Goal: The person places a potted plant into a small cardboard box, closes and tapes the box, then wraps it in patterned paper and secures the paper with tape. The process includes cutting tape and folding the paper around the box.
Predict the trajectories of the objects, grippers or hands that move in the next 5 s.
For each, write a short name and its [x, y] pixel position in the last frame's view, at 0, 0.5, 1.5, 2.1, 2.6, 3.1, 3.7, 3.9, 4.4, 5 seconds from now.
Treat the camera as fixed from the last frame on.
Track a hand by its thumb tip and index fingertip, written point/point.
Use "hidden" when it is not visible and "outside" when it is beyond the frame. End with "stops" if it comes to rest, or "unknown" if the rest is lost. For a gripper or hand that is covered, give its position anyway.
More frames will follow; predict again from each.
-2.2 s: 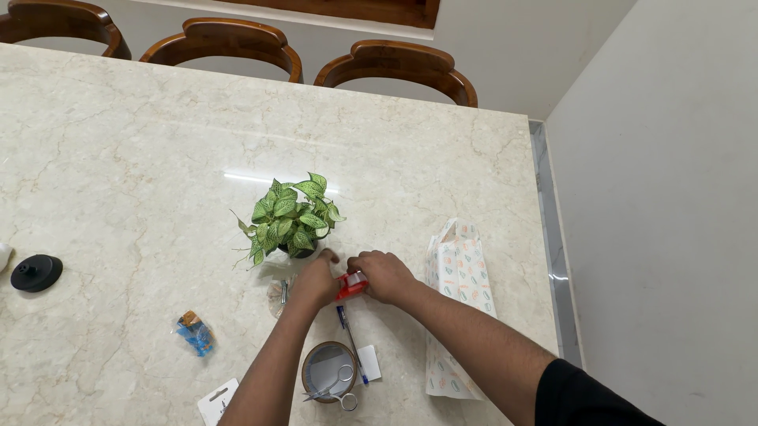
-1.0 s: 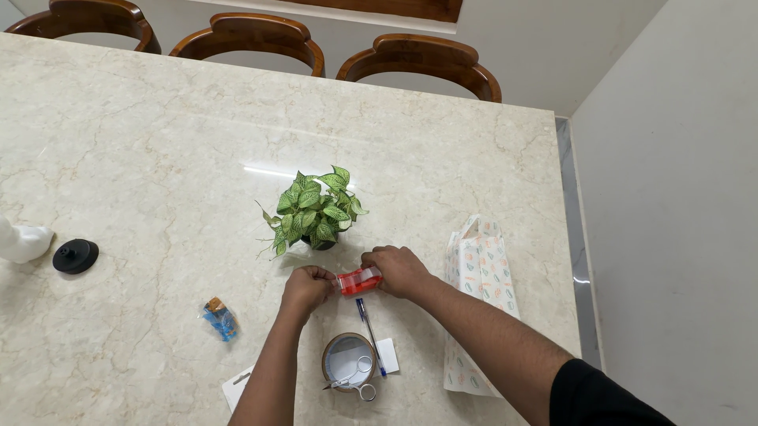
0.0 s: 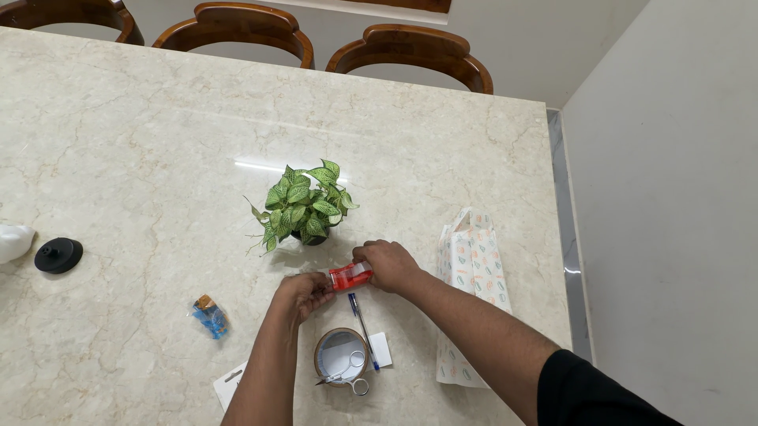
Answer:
strip of clear tape: [329, 282] [335, 269] [352, 234] [415, 240] [500, 257] [498, 290] [485, 292] [475, 293] [465, 281] [453, 262]
left hand: [324, 279]/[328, 279] [323, 287]/[326, 285] [339, 251]/[339, 227] [406, 255]/[405, 234] [476, 302]/[450, 304] [466, 294]/[454, 299] [460, 297]/[447, 305] [460, 300]/[447, 305] [461, 302]/[455, 275] [462, 304]/[451, 279]
right hand: [372, 277]/[359, 263] [372, 277]/[358, 263] [361, 237]/[365, 236] [419, 241]/[419, 246] [508, 265]/[516, 247] [503, 291]/[521, 266] [490, 288]/[488, 290] [480, 288]/[479, 293] [466, 281]/[467, 282] [453, 262]/[457, 267]

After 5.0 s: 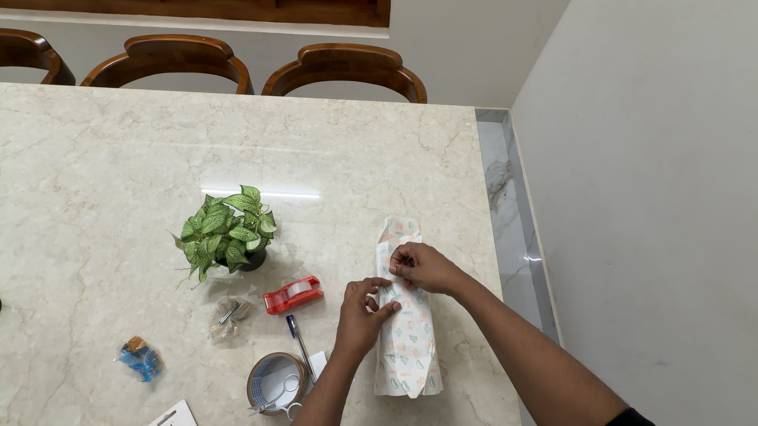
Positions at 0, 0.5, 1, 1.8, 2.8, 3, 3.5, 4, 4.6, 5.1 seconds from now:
box wrapped in patterned paper: [406, 309] [405, 306] [407, 307] [406, 307] [406, 307] [405, 305] [405, 315] [400, 310] [394, 218] [391, 213]
left hand: [400, 308]/[390, 285] [400, 306]/[388, 292] [400, 306]/[389, 293] [400, 306]/[389, 292] [400, 305]/[388, 292] [397, 304]/[386, 290] [373, 285]/[362, 278] [395, 290]/[367, 272] [387, 247]/[360, 184] [373, 247]/[372, 191]
right hand: [391, 268]/[396, 272] [392, 270]/[398, 272] [393, 272]/[400, 270] [391, 275]/[405, 257] [390, 280]/[404, 255] [388, 271]/[403, 253] [427, 257]/[434, 262] [400, 278]/[416, 265] [395, 241]/[423, 182] [393, 248]/[404, 193]

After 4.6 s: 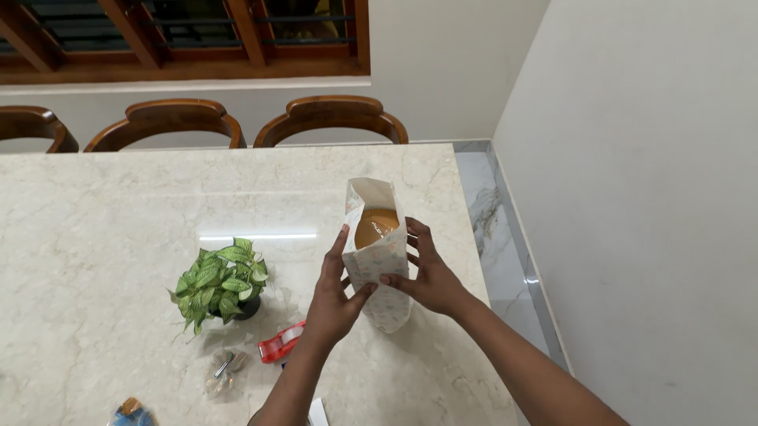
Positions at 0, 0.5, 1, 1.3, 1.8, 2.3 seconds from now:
left hand: [375, 286]/[344, 228] [361, 288]/[353, 235] [380, 285]/[369, 233] [383, 289]/[373, 230] [378, 285]/[353, 217] [382, 286]/[335, 218]
right hand: [382, 280]/[405, 220] [379, 287]/[384, 235] [383, 291]/[386, 239] [386, 293]/[384, 239] [395, 293]/[365, 244] [379, 291]/[384, 231]

